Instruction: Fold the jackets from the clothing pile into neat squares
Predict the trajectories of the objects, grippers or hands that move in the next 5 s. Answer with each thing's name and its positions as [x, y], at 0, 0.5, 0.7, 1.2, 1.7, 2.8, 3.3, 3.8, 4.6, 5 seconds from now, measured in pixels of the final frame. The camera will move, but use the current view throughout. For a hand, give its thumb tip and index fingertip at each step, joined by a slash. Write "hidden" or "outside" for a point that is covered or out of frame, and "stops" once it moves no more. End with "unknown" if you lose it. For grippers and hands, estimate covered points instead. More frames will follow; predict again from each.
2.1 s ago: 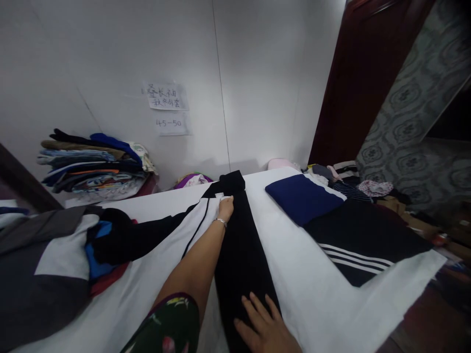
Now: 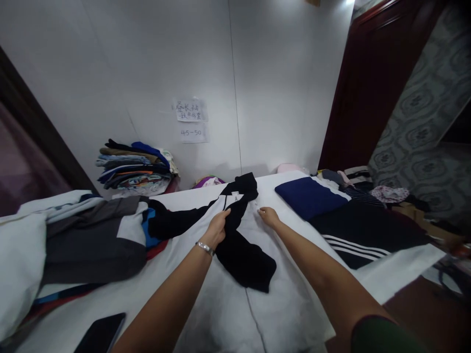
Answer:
white hooded jacket with black sleeves: [230, 245] [230, 237] [231, 240] [231, 240] [230, 239] [234, 247] [233, 247] [234, 255] [235, 269] [235, 267]
left hand: [231, 209]/[233, 212] [224, 214]/[227, 216] [233, 225]/[234, 230] [244, 224]/[246, 226] [246, 227]/[248, 227] [242, 215]/[240, 217] [229, 219]/[231, 224] [228, 236]/[227, 243] [235, 255]/[234, 250] [243, 256]/[243, 252]

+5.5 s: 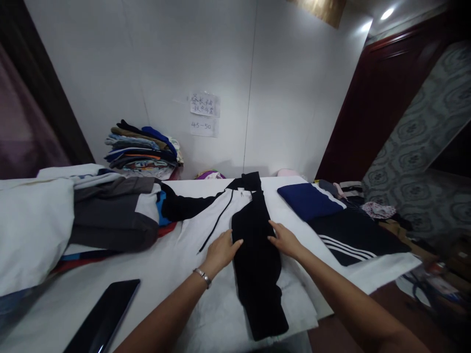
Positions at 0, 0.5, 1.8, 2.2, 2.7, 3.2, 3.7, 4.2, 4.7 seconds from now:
white hooded jacket with black sleeves: [238, 249] [235, 251] [229, 253] [229, 251] [231, 253] [235, 254] stops
left hand: [242, 241]/[235, 232] [244, 227]/[238, 218] [197, 211]/[195, 204] [181, 206]/[179, 205] [215, 216]/[216, 213] [209, 213]/[212, 207] [241, 263]/[250, 255] [218, 244]/[220, 235] [218, 247]/[219, 237]
right hand: [269, 238]/[268, 221] [247, 209]/[252, 200] [261, 295]/[254, 269] [253, 312]/[243, 283] [253, 313]/[244, 282] [259, 292]/[251, 267] [264, 246]/[255, 247] [263, 243]/[232, 265] [244, 261]/[244, 240]

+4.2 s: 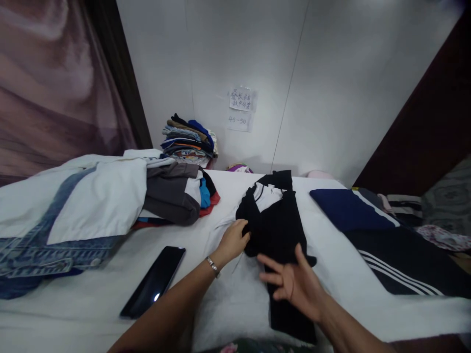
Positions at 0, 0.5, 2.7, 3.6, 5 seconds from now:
white hooded jacket with black sleeves: [266, 241] [266, 243] [290, 242] [286, 243] [287, 240]
left hand: [250, 232]/[252, 224] [250, 235]/[250, 226] [283, 265]/[280, 266] [300, 337]/[295, 283] [311, 349]/[308, 304]
right hand: [298, 241]/[265, 254] [273, 254]/[274, 234] [328, 152]/[328, 150] [302, 193]/[304, 192] [300, 220]/[303, 224]

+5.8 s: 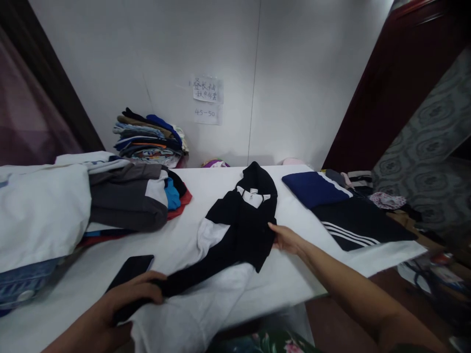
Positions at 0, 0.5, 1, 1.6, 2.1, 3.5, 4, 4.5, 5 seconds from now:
white hooded jacket with black sleeves: [228, 247] [218, 252] [239, 196] [256, 232] [255, 236] [250, 233] [250, 230] [247, 227] [245, 219]
right hand: [266, 224]/[264, 231] [264, 188]/[261, 192] [315, 153]/[319, 146] [335, 199]/[334, 199] unknown

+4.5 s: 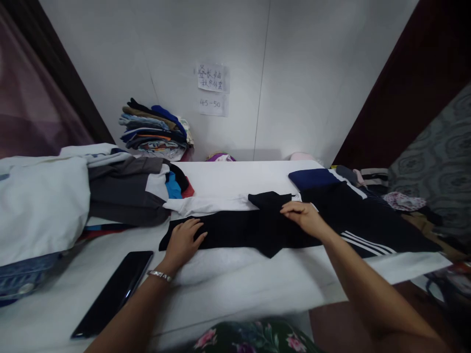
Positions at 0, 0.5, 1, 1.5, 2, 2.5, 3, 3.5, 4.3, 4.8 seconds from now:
white hooded jacket with black sleeves: [249, 227] [247, 218] [249, 218] [249, 217] [249, 218] [251, 219] [255, 221] [250, 220] [256, 217] [254, 216]
left hand: [205, 232]/[204, 224] [205, 233]/[205, 225] [203, 214]/[203, 212] [191, 187]/[188, 189] [205, 192]/[204, 189] [184, 219]/[183, 215] [176, 233]/[173, 236] [172, 232]/[159, 234] [211, 222]/[203, 216] [210, 216]/[202, 219]
right hand: [285, 212]/[280, 212] [274, 159]/[272, 158] [269, 206]/[265, 201] [269, 206]/[266, 201] [269, 206]/[265, 202] [272, 208]/[269, 202] [298, 242]/[296, 226] [317, 229]/[310, 220] [323, 230]/[315, 228] [321, 217]/[315, 215]

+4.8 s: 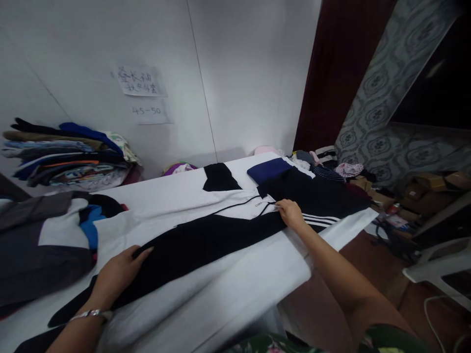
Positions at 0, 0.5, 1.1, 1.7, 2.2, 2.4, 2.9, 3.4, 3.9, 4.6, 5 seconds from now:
white hooded jacket with black sleeves: [210, 229] [207, 230] [206, 233] [211, 230] [208, 229] [209, 230] [210, 235] [215, 229] [212, 234] [212, 236] [203, 243]
left hand: [153, 248]/[146, 253] [155, 240]/[148, 237] [167, 244]/[166, 233] [174, 249]/[172, 238] [130, 222]/[133, 212] [121, 222]/[126, 216] [113, 280]/[128, 276] [107, 277]/[123, 268] [108, 274]/[123, 268] [116, 274]/[132, 252] [203, 239]/[219, 216]
right hand: [278, 208]/[274, 208] [263, 218]/[259, 210] [248, 220]/[244, 212] [229, 180]/[232, 183] [229, 171]/[227, 170] [230, 168]/[229, 166] [252, 189]/[251, 185] [242, 184]/[242, 186] [264, 192]/[261, 194] [256, 197]/[252, 192] [247, 250]/[246, 258]

